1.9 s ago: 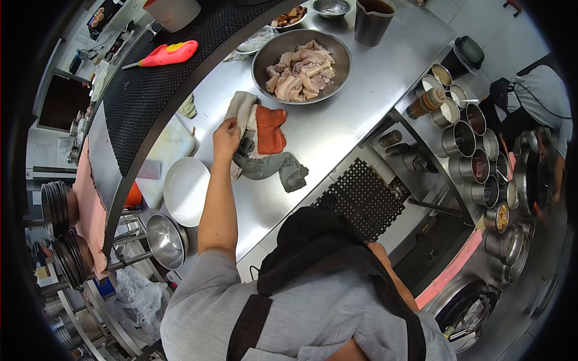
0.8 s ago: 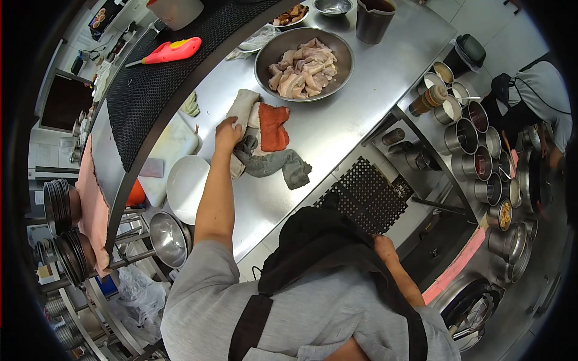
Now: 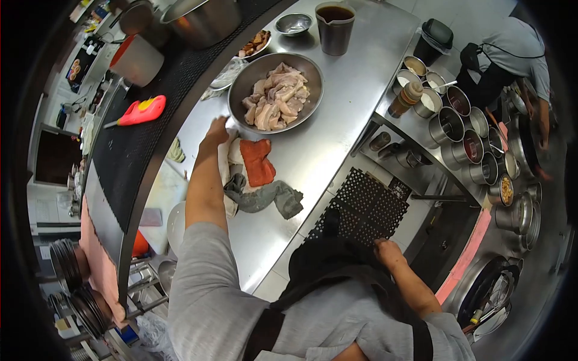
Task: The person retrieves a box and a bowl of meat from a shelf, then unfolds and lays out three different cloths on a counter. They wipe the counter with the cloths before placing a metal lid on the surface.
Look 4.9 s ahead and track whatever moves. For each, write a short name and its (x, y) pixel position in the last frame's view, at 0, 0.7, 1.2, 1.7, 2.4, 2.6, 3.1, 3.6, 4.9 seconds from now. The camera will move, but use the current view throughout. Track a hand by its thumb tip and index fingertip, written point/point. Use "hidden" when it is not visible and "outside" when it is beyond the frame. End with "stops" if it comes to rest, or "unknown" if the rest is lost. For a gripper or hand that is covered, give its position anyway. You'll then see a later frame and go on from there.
white towel with pink stains: (226, 162) (308, 159) (530, 222) (454, 321) outside outside outside (427, 329) (422, 325)
left hand: (224, 132)/(229, 120) (267, 146)/(295, 127) unknown
right hand: (376, 249)/(377, 246) (310, 205)/(325, 145) (470, 265)/(472, 253) (425, 344)/(427, 341) outside outside outside (403, 352)/(401, 351) (403, 345)/(404, 346)

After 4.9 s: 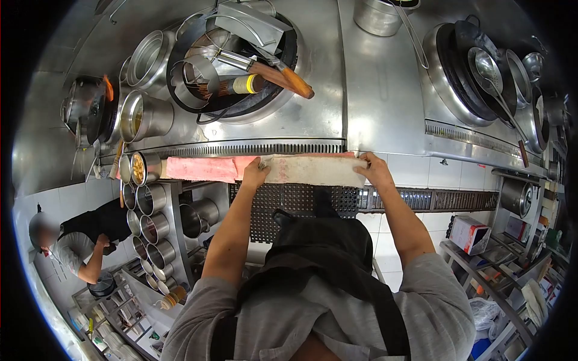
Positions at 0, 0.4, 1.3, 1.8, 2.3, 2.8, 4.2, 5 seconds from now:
white towel with pink stains: (312, 170) (308, 168) (299, 170) stops
off-white towel: hidden hidden outside outside outside outside (183, 161) (301, 204)
left hand: (269, 167)/(258, 158) (265, 166)/(257, 158) (234, 322)/(229, 321) outside outside outside (217, 173)/(221, 150) (296, 187)/(300, 141)
right hand: (357, 169)/(361, 160) (349, 167)/(352, 150) (311, 245)/(306, 239) (273, 290)/(270, 287) (269, 271)/(266, 267) (213, 331)/(203, 322) (136, 187)/(142, 156) (313, 191)/(323, 172)

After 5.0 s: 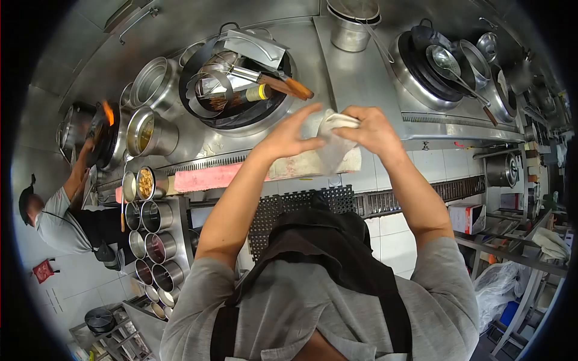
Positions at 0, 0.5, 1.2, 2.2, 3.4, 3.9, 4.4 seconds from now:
off-white towel: (334, 137) (352, 95) (315, 162) (283, 169) stops
left hand: (321, 142)/(319, 109) (359, 76)/(352, 60) (274, 167)/(265, 164) outside outside outside/(152, 358) (187, 340)/(189, 338)
right hand: (338, 132)/(341, 123) (350, 147)/(350, 137) (355, 157)/(356, 151) (262, 266)/(258, 265) outside (159, 350)/(153, 343) (207, 340)/(200, 333)

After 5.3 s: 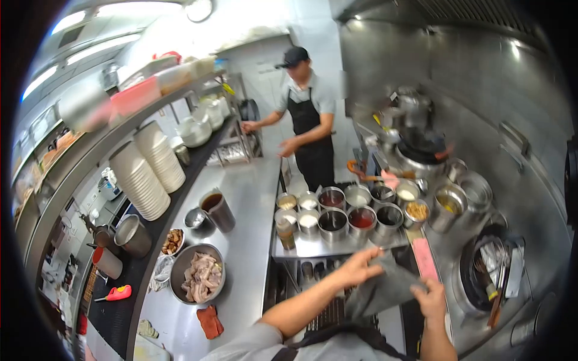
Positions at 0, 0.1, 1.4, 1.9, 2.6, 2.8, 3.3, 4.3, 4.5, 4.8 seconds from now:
grey cloth: (384, 289) (402, 277) (434, 299) (432, 304) stops
rust-red cloth: (210, 322) (210, 322) (210, 322) (210, 322) (210, 322) (210, 319) (322, 302) (440, 278) (428, 293) (438, 265)
left hand: (383, 270)/(385, 261) (403, 253)/(404, 240) (451, 276)/(451, 273) (445, 285)/(450, 278) (250, 312)/(245, 309) (208, 326)/(203, 330) (306, 309)/(307, 301) (440, 265)/(442, 264) (432, 294)/(433, 285) (443, 264)/(444, 262)
right hand: (413, 291)/(416, 282) (435, 274)/(438, 264) (460, 300)/(461, 300) (456, 305)/(458, 305) (409, 314)/(408, 313) (369, 305)/(369, 303) (332, 293)/(335, 285) (439, 283)/(442, 275) (431, 293)/(432, 292) (459, 300)/(459, 301)

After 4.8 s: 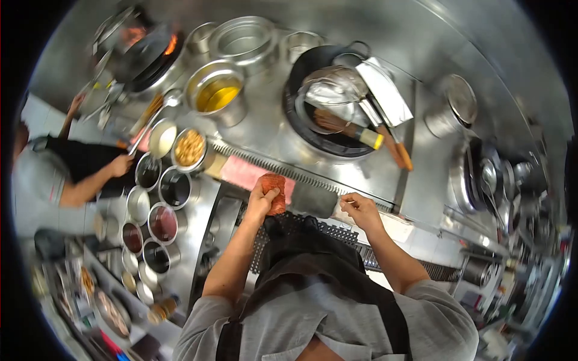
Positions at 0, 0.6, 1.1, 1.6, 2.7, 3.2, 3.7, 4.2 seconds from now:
rust-red cloth: (274, 193) (284, 187) (287, 190) (292, 195) (282, 188) (260, 180) stops
steel plate with curved rail: (385, 91) (382, 86) (430, 124) (365, 228) (338, 193) (325, 202) stops
left hand: (278, 188)/(277, 179) (283, 184)/(268, 170) (381, 138)/(375, 140) (336, 214)/(338, 209) (282, 187)/(274, 176) (288, 185)/(285, 180) (291, 183)/(290, 178) (293, 194)/(296, 180)
right hand: (342, 204)/(343, 199) (386, 83)/(390, 78) (445, 104)/(441, 104) (375, 244)/(371, 245) (334, 194)/(339, 197) (311, 211)/(316, 211) (307, 209)/(312, 210) (306, 213)/(313, 213)

